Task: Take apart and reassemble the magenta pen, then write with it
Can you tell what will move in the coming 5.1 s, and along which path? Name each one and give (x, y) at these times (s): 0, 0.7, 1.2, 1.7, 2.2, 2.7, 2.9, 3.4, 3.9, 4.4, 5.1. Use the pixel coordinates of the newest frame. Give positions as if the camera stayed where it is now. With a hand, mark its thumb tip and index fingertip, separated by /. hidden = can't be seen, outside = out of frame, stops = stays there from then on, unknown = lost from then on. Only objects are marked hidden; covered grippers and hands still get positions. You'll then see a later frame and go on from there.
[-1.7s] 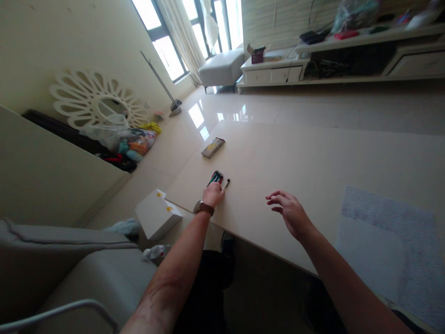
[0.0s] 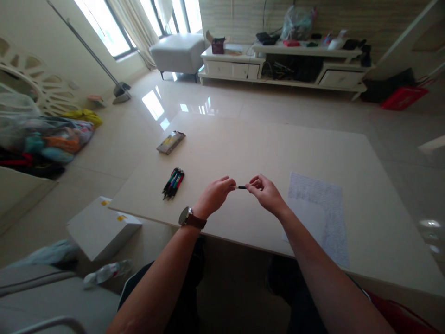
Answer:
pen barrel with dark end: (233, 187) (235, 188) (235, 186) (233, 184) (236, 183) (233, 188) (226, 196) (224, 198) (221, 193) (217, 195) (210, 199)
black pen grip section: (242, 187) (245, 187) (245, 185) (255, 176) (266, 181) (270, 177) (263, 182) (253, 190) (256, 187) (257, 188) (258, 190)
thin ink refill: hidden hidden hidden (243, 181) (246, 178) (255, 180) (254, 189) (249, 199) (245, 191) (236, 196) hidden
left hand: (236, 188)/(237, 189) (236, 188)/(237, 189) (237, 188)/(237, 189) (235, 186)/(238, 184) (235, 186)/(242, 183) (235, 192)/(237, 189) (228, 199)/(228, 199) (226, 201)/(226, 201) (223, 195)/(225, 192) (230, 203)/(232, 205) (245, 198)/(242, 197)
right hand: (246, 186)/(250, 187) (249, 184)/(249, 187) (248, 184)/(251, 183) (260, 173)/(262, 174) (265, 172)/(266, 173) (258, 171)/(260, 179) (254, 180)/(258, 188) (246, 190)/(250, 196) (247, 185)/(249, 189) (251, 181)/(254, 188) (254, 174)/(250, 185)

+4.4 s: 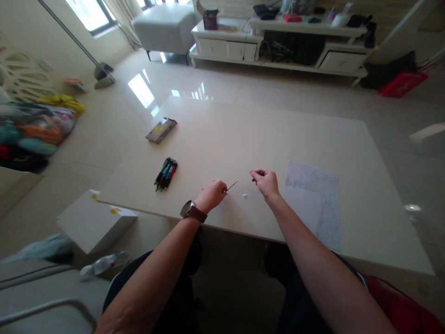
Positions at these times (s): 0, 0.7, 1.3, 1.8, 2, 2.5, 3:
black pen grip section: (254, 177) (255, 179) (241, 178) (241, 179) (242, 178) (238, 175) (234, 178)
thin ink refill: (232, 186) hidden hidden hidden hidden (225, 193) (225, 193)
left hand: (226, 193)/(228, 195) (241, 187)/(239, 186) (240, 182)/(237, 180) (238, 177)/(233, 190) (243, 180)/(240, 184) (237, 169)/(230, 186) (232, 179)/(232, 187)

